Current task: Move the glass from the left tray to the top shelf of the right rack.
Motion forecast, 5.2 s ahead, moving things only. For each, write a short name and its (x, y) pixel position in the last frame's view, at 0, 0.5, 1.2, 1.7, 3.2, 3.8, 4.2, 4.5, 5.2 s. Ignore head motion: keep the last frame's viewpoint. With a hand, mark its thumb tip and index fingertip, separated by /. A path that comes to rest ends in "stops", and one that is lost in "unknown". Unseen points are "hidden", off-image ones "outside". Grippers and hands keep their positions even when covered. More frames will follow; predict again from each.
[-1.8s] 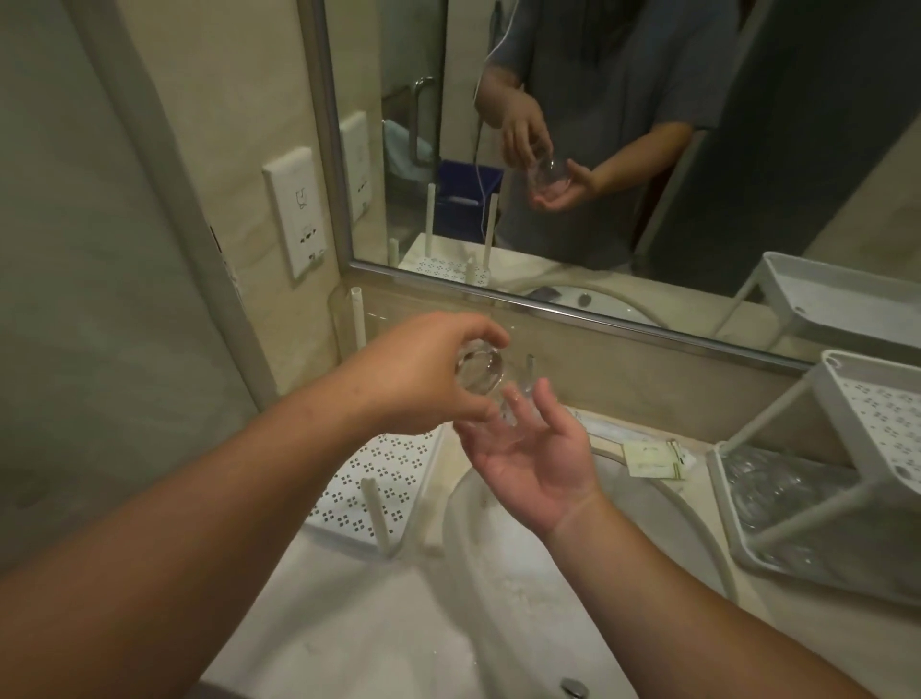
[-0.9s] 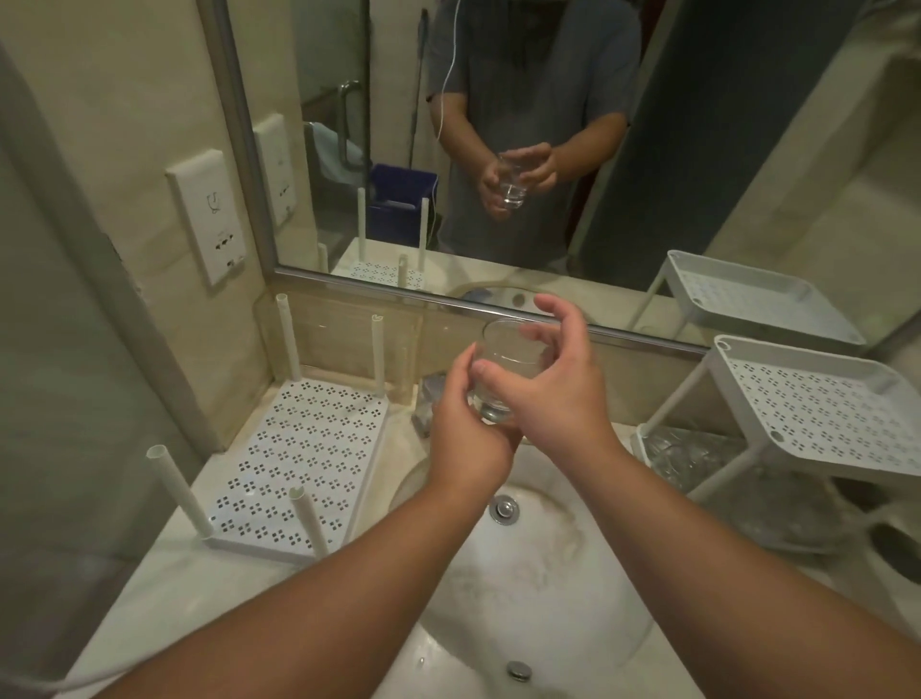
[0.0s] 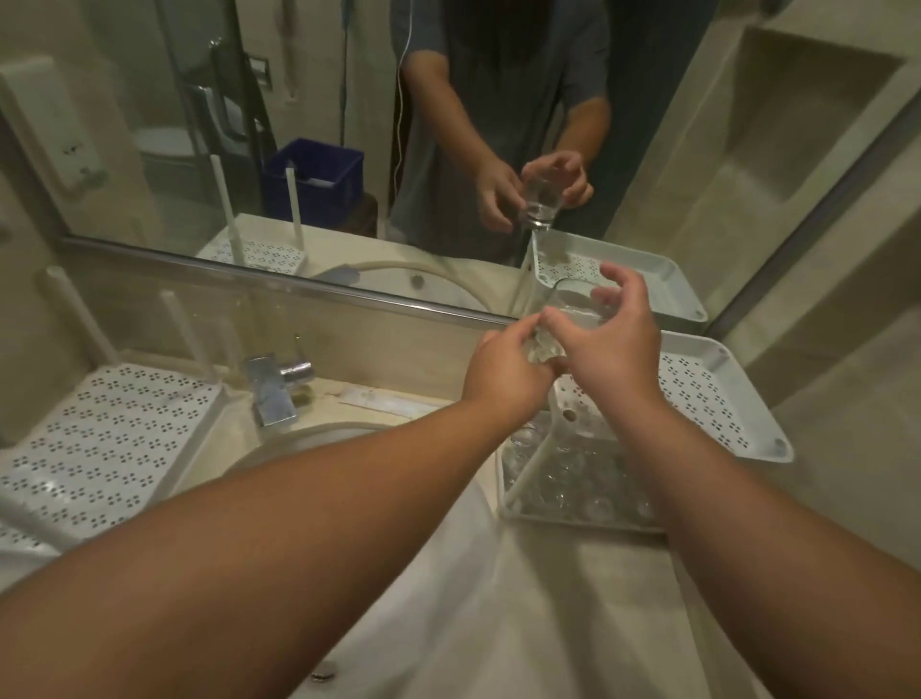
clear drinking glass: (567, 320) (605, 333) (631, 373) (636, 362) stops
clear drinking glass: hidden hidden hidden hidden (563, 489) (558, 487) (556, 489) (564, 498) (727, 434)
left hand: (565, 354)/(542, 310) (579, 365)/(570, 324) (579, 368)/(565, 333) (576, 385)/(564, 339) (541, 514)/(532, 503) (539, 516)/(531, 503) (532, 517)/(527, 499) (546, 522)/(536, 487) (711, 475)/(715, 410)
right hand: (546, 305)/(599, 264) (585, 318)/(625, 282) (623, 354)/(656, 316) (653, 377)/(684, 336) (565, 514)/(555, 495) (567, 508)/(558, 508) (571, 503)/(565, 506) (583, 520)/(581, 523) (739, 477)/(742, 471)

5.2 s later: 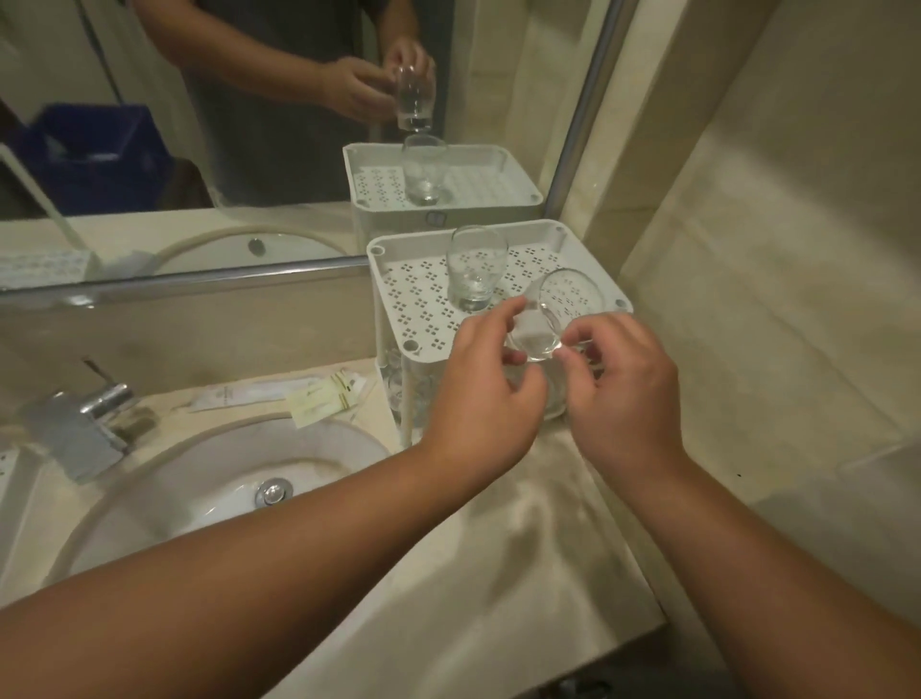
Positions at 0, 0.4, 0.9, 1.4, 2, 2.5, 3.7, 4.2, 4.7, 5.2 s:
clear drinking glass: (553, 313) (559, 250) (536, 251) (535, 265) stops
clear drinking glass: hidden hidden hidden hidden (506, 391) (493, 393) (493, 400) (474, 295) (416, 276) (416, 279)
left hand: (536, 360)/(529, 294) (550, 284)/(529, 239) (536, 292)/(511, 252) (495, 304)/(502, 265) (476, 438)/(478, 405) (450, 451)/(446, 425) (503, 445)/(472, 373) (474, 352)/(445, 269) (429, 307)/(390, 246) (426, 301)/(395, 249)
right hand: (568, 352)/(566, 346) (569, 282)/(569, 275) (541, 273)/(539, 267) (537, 316)/(545, 289) (484, 422)/(492, 378) (470, 419)/(474, 380) (473, 417)/(488, 364) (447, 317)/(458, 252) (393, 296)/(390, 249) (399, 301)/(392, 254)

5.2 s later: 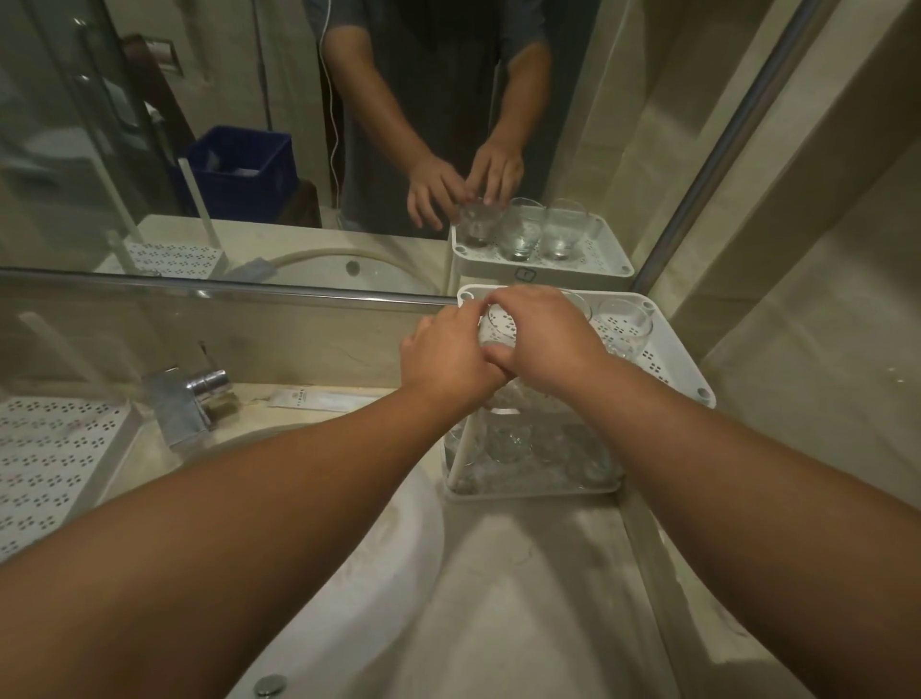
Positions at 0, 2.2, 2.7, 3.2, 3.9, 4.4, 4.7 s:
clear drinking glass: hidden hidden hidden (553, 439) (562, 461) (593, 443) (604, 370)
left hand: (505, 354)/(485, 301) (523, 520)/(511, 492) (522, 533)/(509, 503) (527, 535)/(508, 500) (519, 534)/(507, 481) (545, 506)/(556, 446) (559, 443)/(563, 376)

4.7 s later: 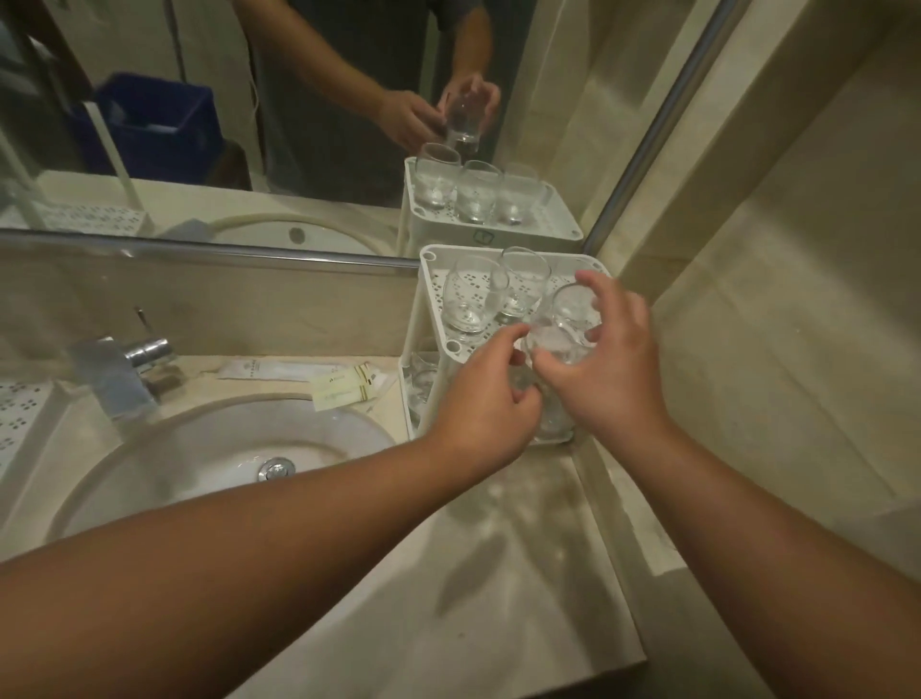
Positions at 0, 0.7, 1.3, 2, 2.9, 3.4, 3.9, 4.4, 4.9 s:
clear drinking glass: (563, 323) (542, 300) (535, 309) stops
clear drinking glass: hidden hidden hidden hidden (475, 399) (469, 398) (482, 393) (503, 415) (554, 414)
left hand: (529, 385)/(531, 323) (530, 351)/(520, 286) (525, 355)/(518, 292) (495, 437)/(508, 409) (454, 445)/(450, 423) (454, 449)/(451, 429) (450, 456)/(443, 429) (462, 456)/(460, 413) (498, 438)/(524, 398)
right hand: (535, 350)/(574, 275) (520, 323)/(557, 259) (514, 328)/(546, 272) (539, 410)/(560, 378) (465, 411)/(497, 374) (453, 406)/(481, 382) (467, 403)/(495, 375) (475, 431)/(518, 392) (520, 424)/(579, 385)

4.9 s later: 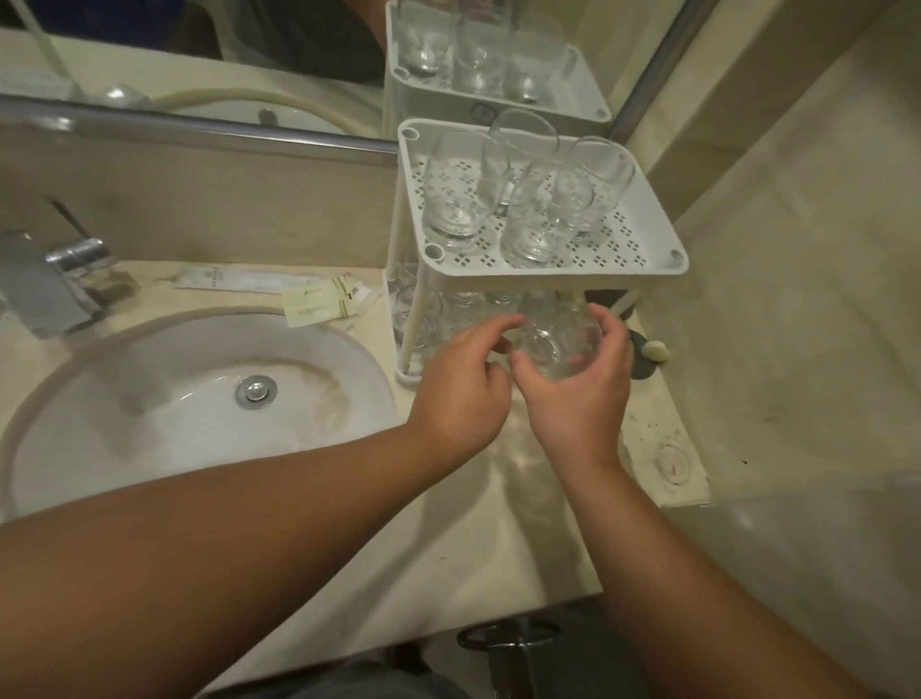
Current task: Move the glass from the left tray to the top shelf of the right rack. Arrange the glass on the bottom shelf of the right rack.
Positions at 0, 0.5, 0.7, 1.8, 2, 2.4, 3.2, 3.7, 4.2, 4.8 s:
clear drinking glass: (555, 339) (639, 253) (663, 223) (617, 221) (615, 225) (615, 225) (615, 225) hidden hidden hidden
left hand: (487, 365)/(521, 319) (559, 323)/(594, 260) (590, 300)/(617, 227) (552, 306)/(567, 238) (529, 334)/(558, 270) (461, 406)/(480, 355) (441, 445)/(413, 404) (452, 444)/(420, 404) stops
right hand: (513, 350)/(589, 306) (594, 266)/(684, 215) (615, 233)/(710, 176) (585, 232)/(658, 175) (600, 251)/(671, 199) (564, 366)/(609, 326) (490, 396)/(492, 355) (436, 345)/(432, 304) (407, 320)/(419, 271) (416, 337)/(422, 277)

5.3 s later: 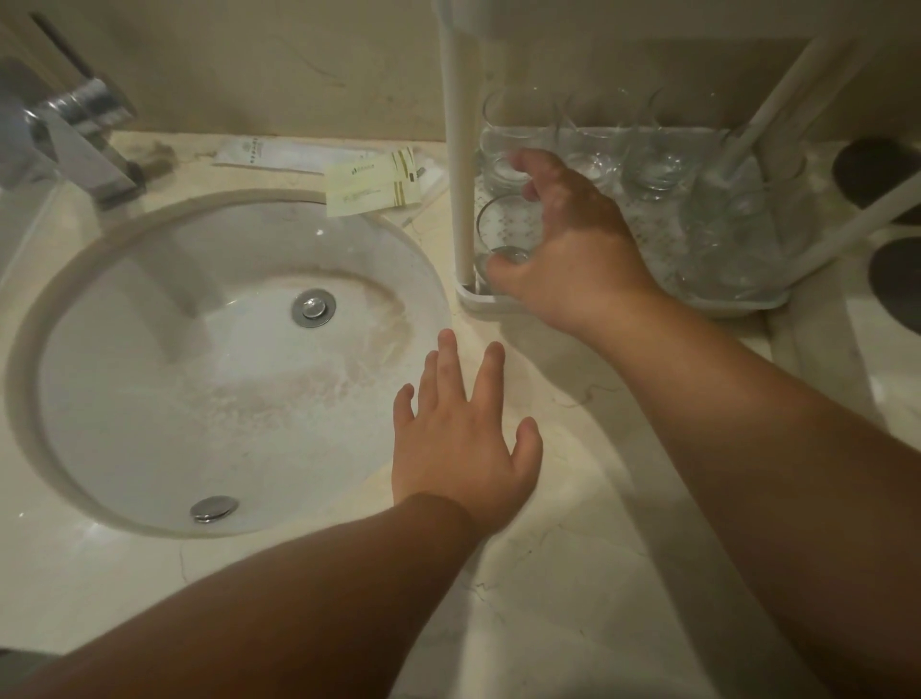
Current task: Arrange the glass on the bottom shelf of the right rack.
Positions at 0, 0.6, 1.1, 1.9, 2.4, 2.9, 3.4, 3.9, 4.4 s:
clear drinking glass: (593, 144) (587, 145) (587, 166) (588, 195) (595, 233) (604, 245) (611, 248) stops
clear drinking glass: (727, 254) (727, 254) (727, 254) (727, 254) (718, 252) (712, 252) (708, 251) (704, 253) (681, 255)
right hand: (483, 260)/(510, 155) (560, 163)/(576, 94) unknown

